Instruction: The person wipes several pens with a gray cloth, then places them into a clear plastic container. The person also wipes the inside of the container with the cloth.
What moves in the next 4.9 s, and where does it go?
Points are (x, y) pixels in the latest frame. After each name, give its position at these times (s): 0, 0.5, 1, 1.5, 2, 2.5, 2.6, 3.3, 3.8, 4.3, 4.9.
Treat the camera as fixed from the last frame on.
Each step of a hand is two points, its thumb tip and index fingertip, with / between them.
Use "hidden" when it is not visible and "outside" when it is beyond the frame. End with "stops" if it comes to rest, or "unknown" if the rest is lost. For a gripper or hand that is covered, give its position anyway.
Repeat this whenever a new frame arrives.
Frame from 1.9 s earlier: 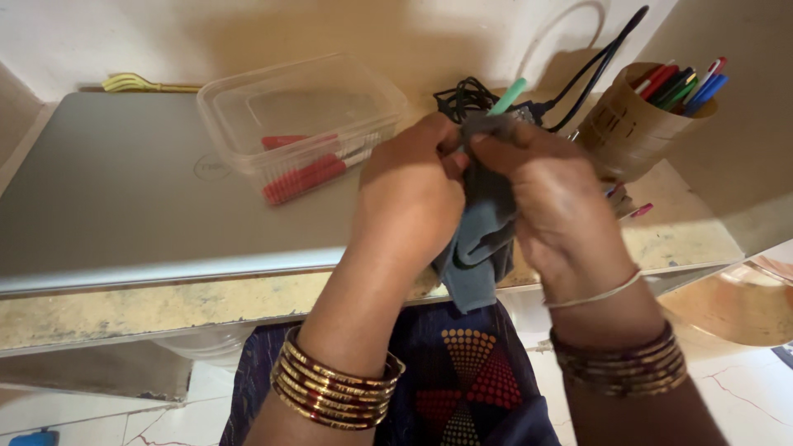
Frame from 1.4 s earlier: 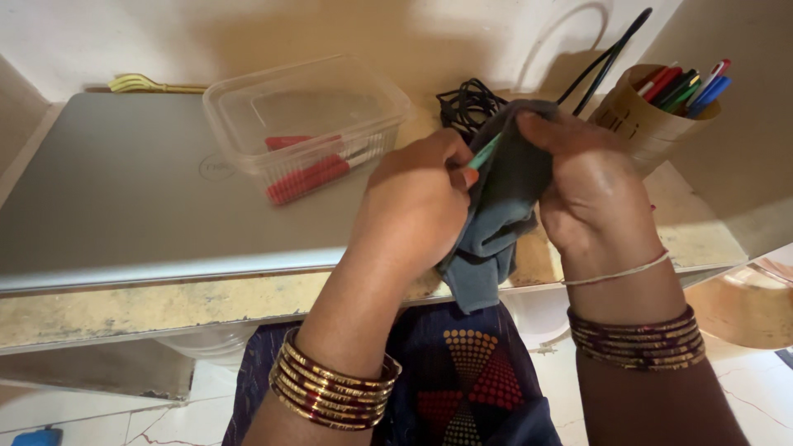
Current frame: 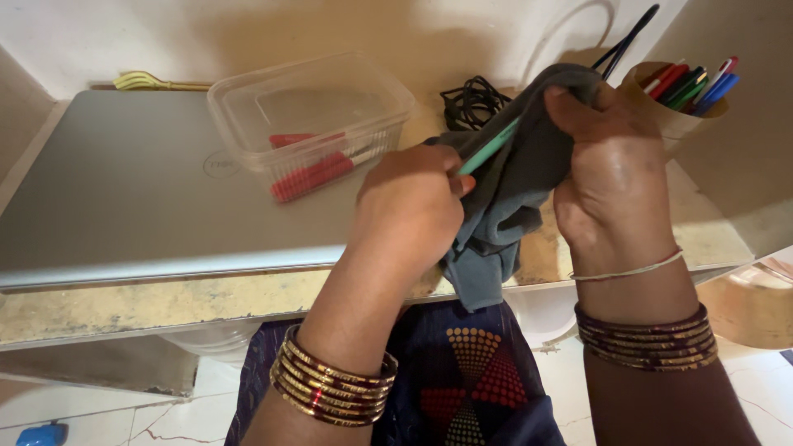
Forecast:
mint green pen: (502, 139) (501, 132) (525, 85) (475, 80) (424, 64) (369, 60) (369, 68) (396, 97) (387, 87) (378, 81) (379, 80)
gray cloth: (511, 190) (511, 191) (492, 200) (473, 223) (464, 212) (465, 203) (472, 199) (464, 212) stops
left hand: (463, 177)/(456, 177) (452, 172)/(457, 172) (467, 135)/(454, 141) (477, 91)/(462, 79) (439, 64)/(430, 67) (358, 32)/(362, 43) (355, 49)/(362, 54) (395, 77)/(399, 80) (431, 107)/(427, 102) (417, 95)/(413, 87) (429, 107)/(422, 95)
right hand: (557, 89)/(550, 80) (568, 89)/(564, 76) (505, 120)/(498, 112) (483, 129)/(481, 95) (469, 146)/(469, 111) (495, 142)/(504, 120) (519, 128)/(519, 120) (472, 154)/(466, 140) (469, 159)/(460, 128) (473, 162)/(462, 141) (474, 161)/(461, 143)

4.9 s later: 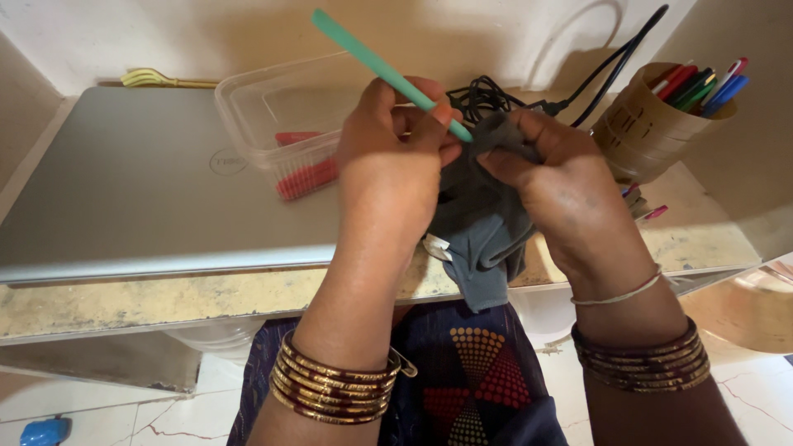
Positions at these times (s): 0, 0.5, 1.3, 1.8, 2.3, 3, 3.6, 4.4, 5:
mint green pen: (394, 77) (406, 77) (497, 105) (508, 111) (508, 115) (508, 108) (507, 110) (508, 123) (500, 132)
gray cloth: (480, 213) (486, 211) (496, 212) (497, 210) (500, 206) (495, 208) (494, 208) (498, 209) (501, 206)
left hand: (443, 105)/(436, 93) (438, 108)/(441, 96) (475, 160)/(473, 139) (477, 169)/(471, 156) (472, 162)/(470, 165) (472, 161)/(457, 148) (481, 160)/(463, 146) (467, 153)/(465, 152) (474, 157)/(468, 153)
right hand: (486, 160)/(473, 142) (498, 149)/(484, 142) (490, 137)/(480, 131) (495, 136)/(483, 133) (508, 125)/(494, 122) (499, 122)/(486, 123) (502, 127)/(488, 120) (512, 130)/(497, 126) (521, 125)/(505, 121)

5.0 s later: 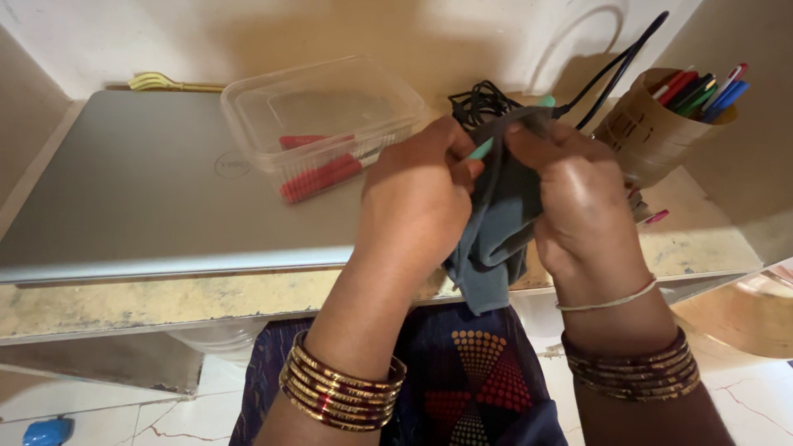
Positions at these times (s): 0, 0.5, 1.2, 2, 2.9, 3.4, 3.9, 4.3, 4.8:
mint green pen: (498, 138) (508, 146) (506, 141) (474, 127) (462, 109) (432, 103) (423, 91) (395, 89) (396, 83)
gray cloth: (499, 211) (511, 206) (511, 203) (492, 213) (477, 226) (472, 220) (477, 213) (481, 213) (489, 210)
left hand: (472, 162)/(466, 158) (459, 178)/(470, 178) (461, 168)/(458, 172) (447, 147)/(456, 127) (473, 109)/(459, 104) (421, 63)/(422, 64) (427, 82)/(422, 77) (446, 105)/(445, 98) (447, 104)/(446, 96)
right hand: (519, 130)/(503, 127) (548, 120)/(534, 115) (550, 113)/(549, 105) (478, 140)/(470, 135) (476, 149)/(473, 135) (475, 170)/(479, 134) (491, 156)/(496, 138) (485, 154)/(486, 139) (494, 146)/(488, 137)

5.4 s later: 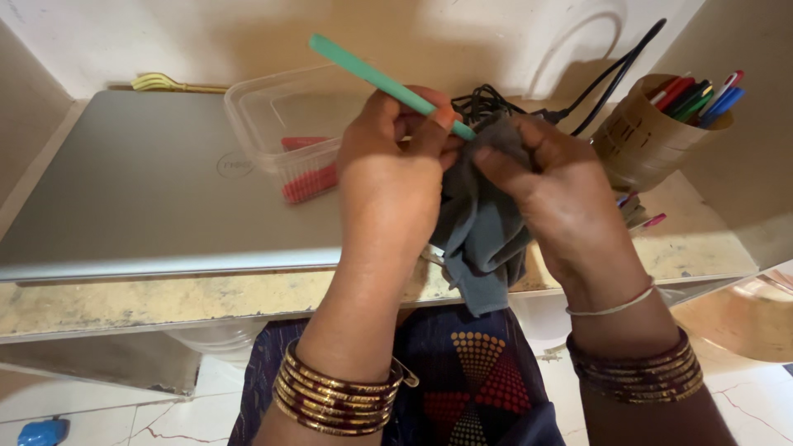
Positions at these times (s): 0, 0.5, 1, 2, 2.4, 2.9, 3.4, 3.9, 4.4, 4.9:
mint green pen: (394, 88) (327, 92) (317, 121) (242, 125) (233, 124) (254, 25) (269, 118) (273, 123) hidden hidden
gray cloth: (481, 216) (480, 208) (477, 208) (464, 213) stops
clear plastic container lid: (322, 108) (322, 108) (322, 108) (324, 101) (321, 95) (313, 33) (319, 73) (322, 80) (324, 84) (321, 67)
left hand: (446, 111)/(442, 103) (384, 99)/(379, 96) (362, 124)/(363, 128) (267, 118)/(312, 139) (245, 103)/(291, 111) (287, 58)/(302, 38) (293, 100)/(283, 86) (265, 101)/(261, 101) (275, 101)/(287, 110) (282, 57)/(285, 63)
right hand: (481, 159)/(476, 148) (499, 149)/(492, 137) (497, 148)/(492, 145) (459, 165)/(450, 159) (457, 162)/(451, 153) (460, 159)/(450, 148) (464, 159)/(453, 152) (465, 161)/(454, 155) (468, 160)/(458, 153) (470, 160)/(459, 151)

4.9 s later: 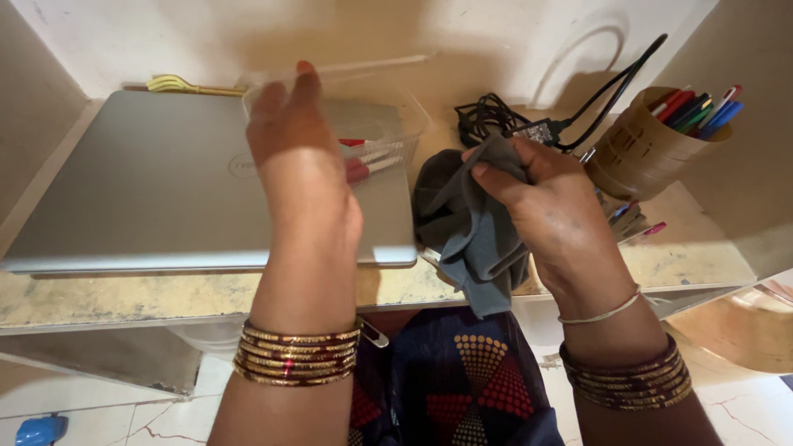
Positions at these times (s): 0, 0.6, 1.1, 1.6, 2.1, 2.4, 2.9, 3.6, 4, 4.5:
gray cloth: (473, 221) (473, 221) (474, 219) (475, 219) (479, 219) (492, 217) (522, 203) (540, 202) (538, 204) (522, 207)
clear plastic container lid: (337, 74) (337, 87) (337, 94) (340, 105) stops
left hand: (300, 64)/(301, 70) (353, 84)/(364, 112) (379, 90)/(384, 129) (393, 95)/(406, 139) (418, 97)/(437, 106) (430, 98)/(452, 108) (439, 99)/(462, 114) (432, 101)/(455, 116) (432, 103)/(455, 117) (426, 112)/(436, 111)
right hand: (477, 168)/(467, 159) (478, 167)/(468, 158) (480, 165)/(470, 158) (479, 162)/(468, 153) (502, 155)/(491, 145) (535, 144)/(524, 136) (623, 128)/(613, 116) (722, 105)/(707, 97) (695, 125)/(684, 126) (630, 127)/(619, 121)

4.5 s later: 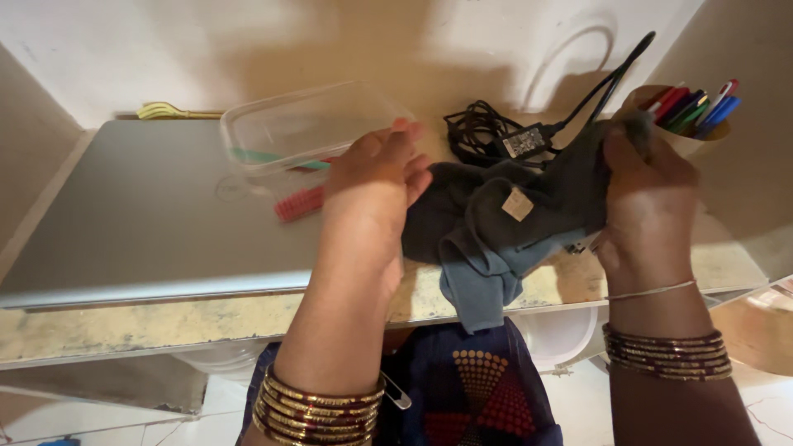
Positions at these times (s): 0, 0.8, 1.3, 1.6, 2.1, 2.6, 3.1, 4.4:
mint green pen: (285, 161) (285, 161) (285, 161) (285, 161) (285, 161) (285, 161) (236, 166) (317, 145)
gray cloth: (511, 217) (492, 213) (487, 215) (482, 218) (472, 219) (467, 224) stops
clear plastic container lid: (318, 125) (310, 119) (309, 118) (308, 120) (310, 113) (304, 75) (312, 103) (314, 85)
left hand: (405, 129)/(416, 127) (326, 137)/(326, 143) (329, 129)/(343, 131) (336, 117)/(355, 123) (326, 100)/(347, 108) (343, 121)/(358, 112) (355, 143)/(348, 152) (355, 155)/(346, 140)
right hand: (612, 132)/(600, 126) (565, 127)/(557, 131) (535, 132)/(525, 138) (528, 137)/(520, 135) (493, 135)/(487, 127) (471, 162)/(470, 153) (478, 159)/(475, 158) (483, 158)/(476, 158)

